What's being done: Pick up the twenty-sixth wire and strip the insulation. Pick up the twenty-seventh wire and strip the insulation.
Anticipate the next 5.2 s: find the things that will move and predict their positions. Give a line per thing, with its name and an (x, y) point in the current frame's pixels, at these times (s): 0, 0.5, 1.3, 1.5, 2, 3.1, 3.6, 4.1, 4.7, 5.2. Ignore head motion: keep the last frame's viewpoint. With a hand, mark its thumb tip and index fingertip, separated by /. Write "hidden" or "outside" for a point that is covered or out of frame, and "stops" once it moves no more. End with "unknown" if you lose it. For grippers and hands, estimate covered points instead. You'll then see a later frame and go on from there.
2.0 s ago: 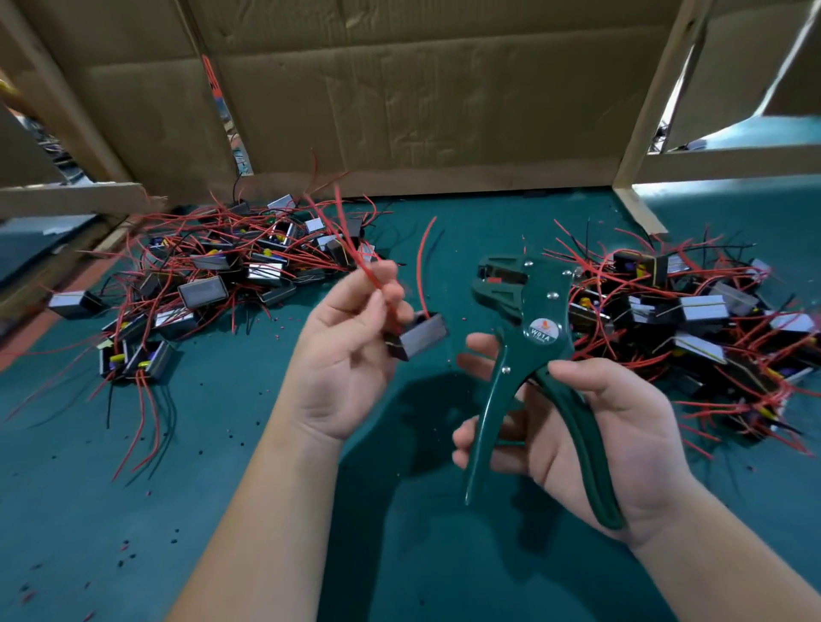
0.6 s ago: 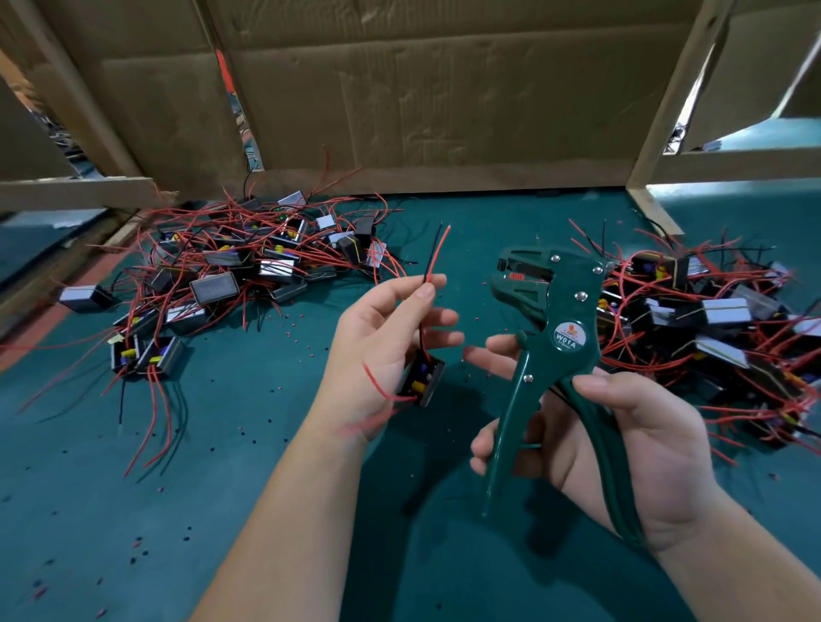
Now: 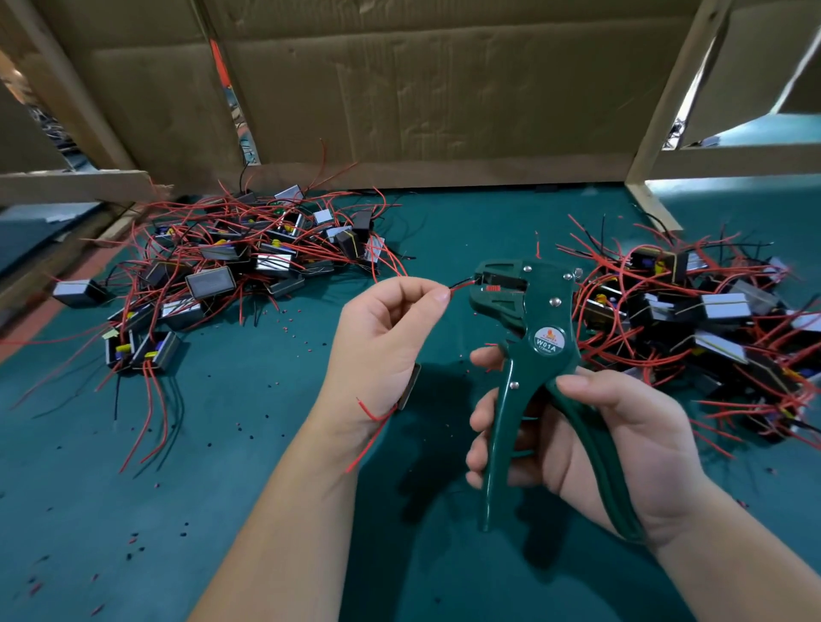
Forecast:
green wire stripper: (540, 355) (559, 347) (569, 360) (577, 346) (528, 378) (557, 358) (529, 372) (523, 381) (529, 381) (563, 358)
small black module with red wires: (408, 387) (402, 391) (404, 388) (405, 387) (384, 387) hidden (390, 375) hidden hidden (409, 386)
left hand: (441, 293)/(450, 299) (445, 299)/(448, 307) (466, 309)/(465, 318) (447, 298)/(452, 305) (437, 313)/(444, 317) (453, 313)/(450, 341) (434, 307)/(437, 288) (439, 312)/(446, 310) (446, 318)/(450, 317) (433, 292)/(462, 302)
right hand: (559, 392)/(459, 359) (569, 392)/(481, 359) (543, 404)/(484, 336) (570, 390)/(484, 345) (525, 427)/(464, 417) (586, 330)/(498, 391) (554, 372)/(468, 403) (537, 389)/(463, 419) (534, 369)/(476, 425) (562, 333)/(511, 389)

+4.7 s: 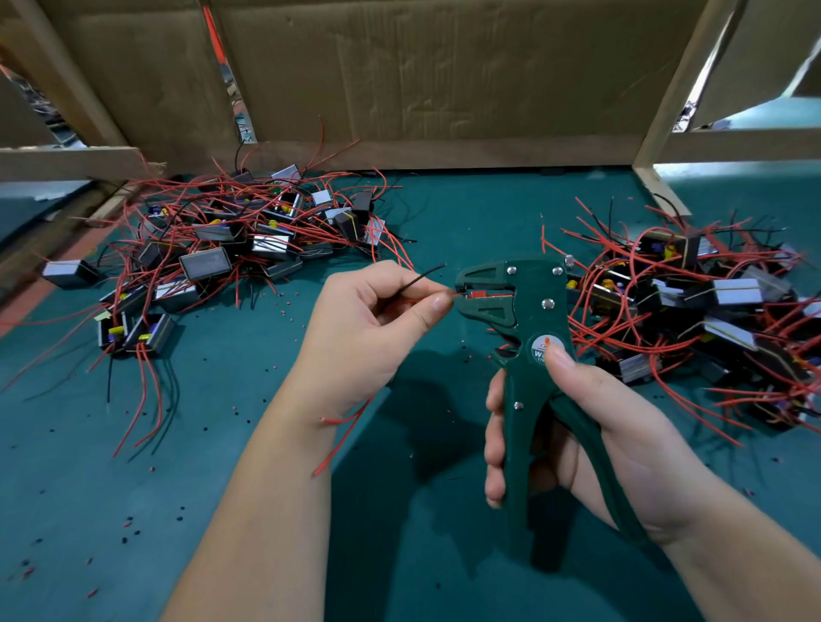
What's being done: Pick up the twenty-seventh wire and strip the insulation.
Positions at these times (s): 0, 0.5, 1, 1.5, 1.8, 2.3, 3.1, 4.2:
green wire stripper: (539, 365) (573, 342) (516, 349) (712, 296) (657, 305) (644, 306) (609, 314) (616, 315)
small black module with red wires: hidden (411, 371) (459, 370) (634, 241) hidden hidden hidden hidden
left hand: (450, 301)/(455, 300) (438, 273)/(467, 285) (405, 260)/(404, 265) (374, 275)/(343, 238) (322, 314)/(308, 295) (318, 283)/(281, 207) (344, 260)/(327, 233) (366, 284)/(379, 287)
right hand: (545, 352)/(481, 410) (573, 316)/(518, 374) (534, 351)/(432, 359) (634, 318)/(613, 264) (599, 339)/(576, 244) (615, 343)/(567, 263) (580, 357)/(533, 281) (605, 353)/(526, 283)

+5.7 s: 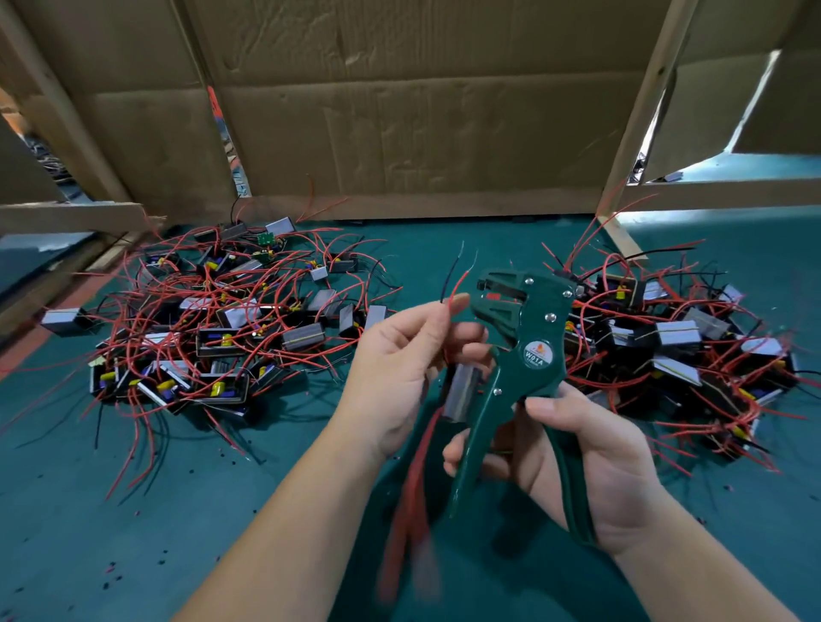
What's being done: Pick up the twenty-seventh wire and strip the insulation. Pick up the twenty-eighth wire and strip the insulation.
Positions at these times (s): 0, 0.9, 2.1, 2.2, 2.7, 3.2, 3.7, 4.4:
green wire stripper: (529, 368) (513, 383) (525, 374) (510, 386) (495, 404) (514, 382) (462, 408) (573, 345)
small black module with red wires: (460, 391) (394, 393) (347, 443) (344, 445) (346, 458) (394, 404) (418, 375) hidden
left hand: (449, 309)/(474, 305) (439, 311)/(444, 309) (400, 324)/(423, 338) (398, 324)/(418, 334) (407, 331)/(421, 333) (386, 318)/(397, 296) (332, 307)/(378, 278) (378, 366)/(372, 351)
right hand: (519, 409)/(450, 355) (512, 426)/(446, 414) (526, 388)/(466, 398) (518, 419)/(455, 422) (481, 416)/(447, 444) (500, 367)/(459, 412) (440, 471)/(412, 424) (527, 380)/(525, 355)

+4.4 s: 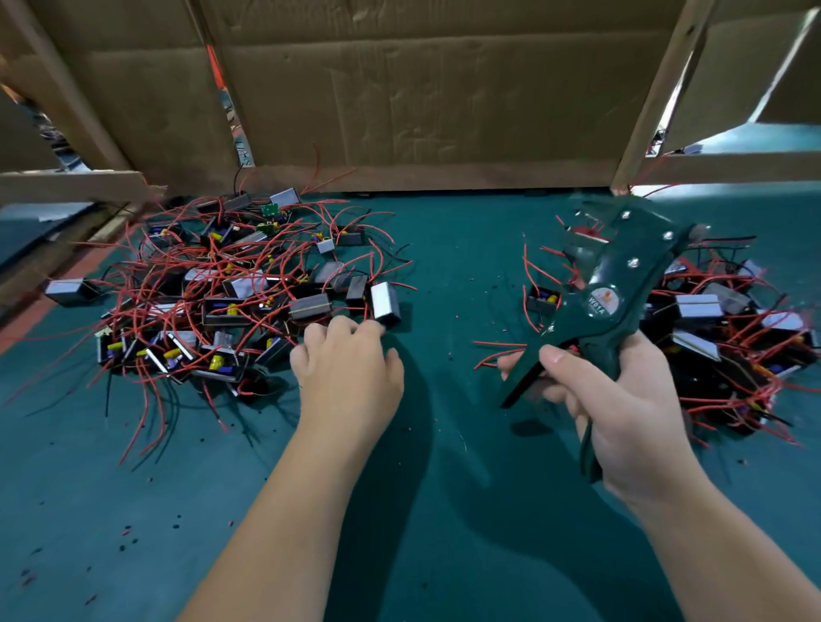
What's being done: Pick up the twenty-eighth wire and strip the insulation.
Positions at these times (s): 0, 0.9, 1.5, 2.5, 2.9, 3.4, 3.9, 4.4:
green wire stripper: (594, 315) (558, 328) (494, 427) (521, 353) (517, 368) stops
small black module with red wires: hidden (498, 378) (445, 417) (377, 387) (376, 403) stops
left hand: (388, 339)/(381, 323) (491, 378)/(503, 396) (458, 345)/(469, 357) (426, 289)/(429, 294) (433, 298)/(438, 305) (427, 298)/(437, 303) (427, 303)/(436, 306) (425, 295)/(435, 307)
right hand: (544, 351)/(543, 325) (588, 357)/(478, 321) (507, 493)/(418, 447) (545, 387)/(453, 369) (510, 394)/(457, 397) (505, 391)/(453, 400) (514, 369)/(464, 406) (517, 354)/(463, 412)

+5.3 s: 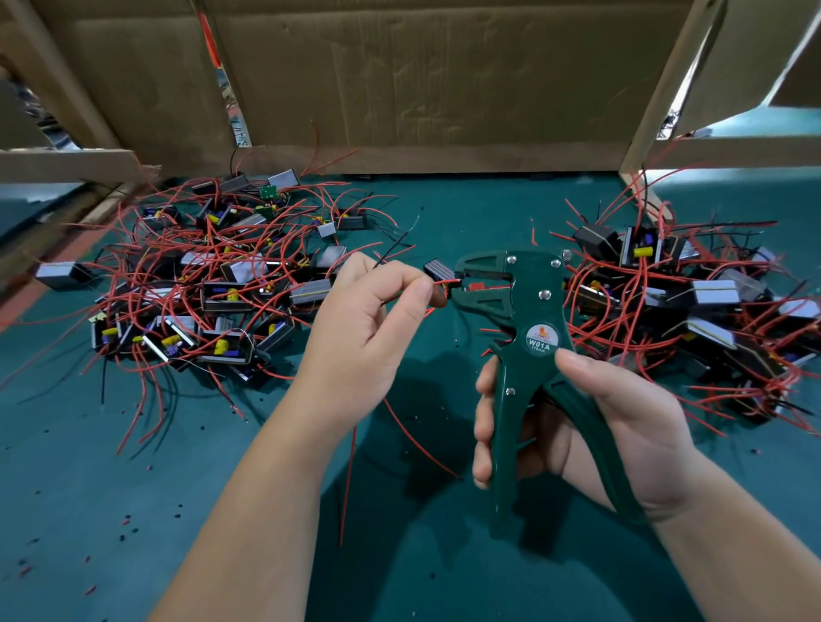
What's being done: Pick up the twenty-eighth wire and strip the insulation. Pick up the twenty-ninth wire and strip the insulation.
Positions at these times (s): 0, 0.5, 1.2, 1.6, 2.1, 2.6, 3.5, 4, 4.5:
green wire stripper: (534, 354) (535, 359) (482, 377) (622, 298) (576, 319) (570, 324) (516, 373) (509, 412) (547, 341)
small black module with red wires: (378, 394) (380, 399) (422, 362) (566, 235) (583, 238) (600, 240) stops
small black module with red wires: (439, 272) (439, 272) (439, 272) (439, 272) (439, 272) (472, 294) (438, 326) (383, 353) (406, 368)
left hand: (423, 280)/(445, 299) (429, 287)/(441, 311) (383, 257)/(405, 285) (371, 261)/(345, 202) (437, 294)/(464, 279) (474, 323)/(483, 325) (399, 269)/(415, 260) (351, 244)/(362, 240) (436, 284)/(446, 293)
right hand: (553, 367)/(471, 393) (547, 326)/(488, 403) (506, 366)/(398, 409) (571, 315)/(544, 296) (552, 338)/(517, 287) (570, 326)/(493, 303) (517, 416)/(424, 391) (533, 466)/(430, 429) (558, 388)/(462, 357)

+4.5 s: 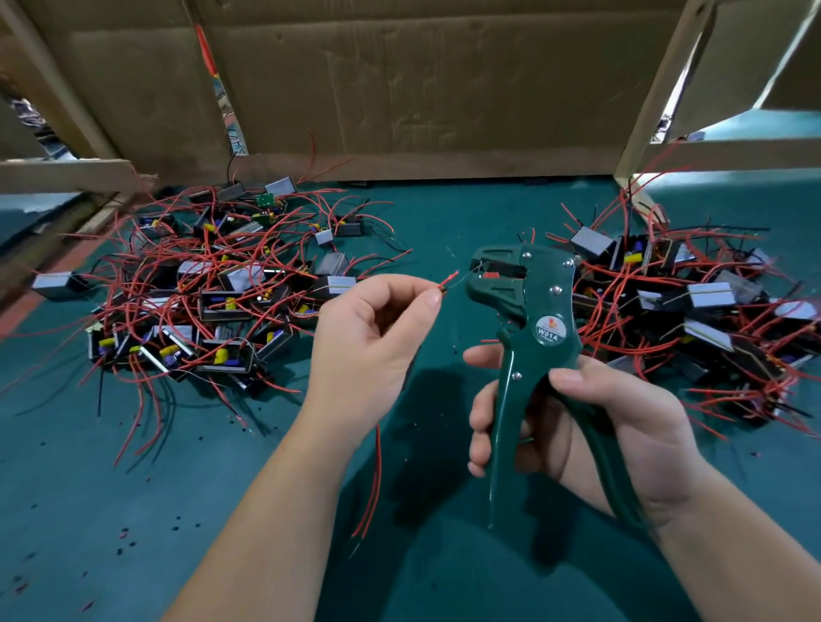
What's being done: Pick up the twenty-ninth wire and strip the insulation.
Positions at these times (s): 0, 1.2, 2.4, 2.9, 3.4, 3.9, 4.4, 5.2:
green wire stripper: (541, 346) (525, 372) (506, 372) (510, 373) (523, 364) (488, 389) (653, 290) (591, 315)
small black module with red wires: (402, 376) hidden (402, 355) (406, 364) (406, 364) (427, 364) hidden hidden
left hand: (432, 290)/(441, 299) (433, 304)/(437, 307) (420, 307)/(435, 294) (431, 314)/(435, 310) (419, 307)/(421, 302) (385, 279)/(379, 267) (387, 324)/(385, 290) (404, 291)/(347, 231)
right hand: (552, 394)/(458, 363) (498, 401)/(474, 417) (500, 396)/(447, 407) (495, 412)/(452, 414) (497, 372)/(464, 398) (483, 434)/(405, 396) (585, 321)/(589, 262) (553, 353)/(526, 285)

